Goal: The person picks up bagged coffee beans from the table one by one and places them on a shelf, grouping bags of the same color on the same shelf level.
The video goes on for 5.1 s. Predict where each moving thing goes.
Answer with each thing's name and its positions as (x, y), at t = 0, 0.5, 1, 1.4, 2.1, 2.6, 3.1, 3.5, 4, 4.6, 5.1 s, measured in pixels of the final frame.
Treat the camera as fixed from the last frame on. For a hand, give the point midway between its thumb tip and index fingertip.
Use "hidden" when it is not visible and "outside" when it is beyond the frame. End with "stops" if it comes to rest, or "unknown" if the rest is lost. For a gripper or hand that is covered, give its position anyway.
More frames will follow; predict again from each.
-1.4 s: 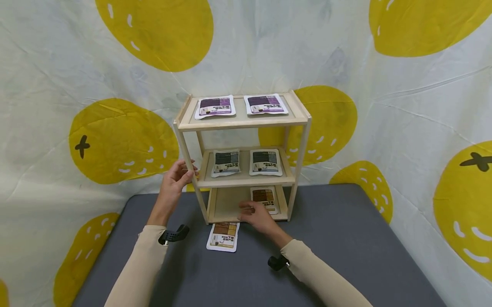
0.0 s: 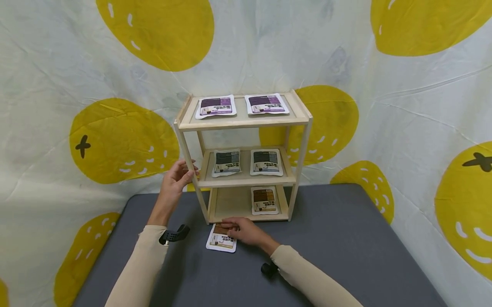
brown and white coffee bag: (222, 237) (224, 240) (229, 246) (229, 246) (232, 242) (237, 237) (238, 237) (239, 236) (239, 232) (238, 225) (237, 212)
right hand: (229, 228) (228, 236) (233, 243) (234, 241) (236, 236) (241, 231) (243, 230) (244, 228) (244, 225) (244, 217) (243, 205)

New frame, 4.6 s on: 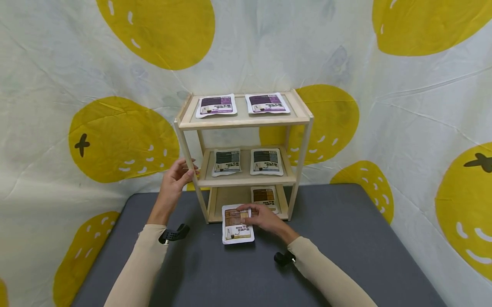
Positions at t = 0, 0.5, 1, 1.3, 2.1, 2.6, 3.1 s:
brown and white coffee bag: (238, 224) (237, 211) (236, 204) (234, 201) (229, 199) stops
right hand: (244, 216) (243, 205) (243, 197) stops

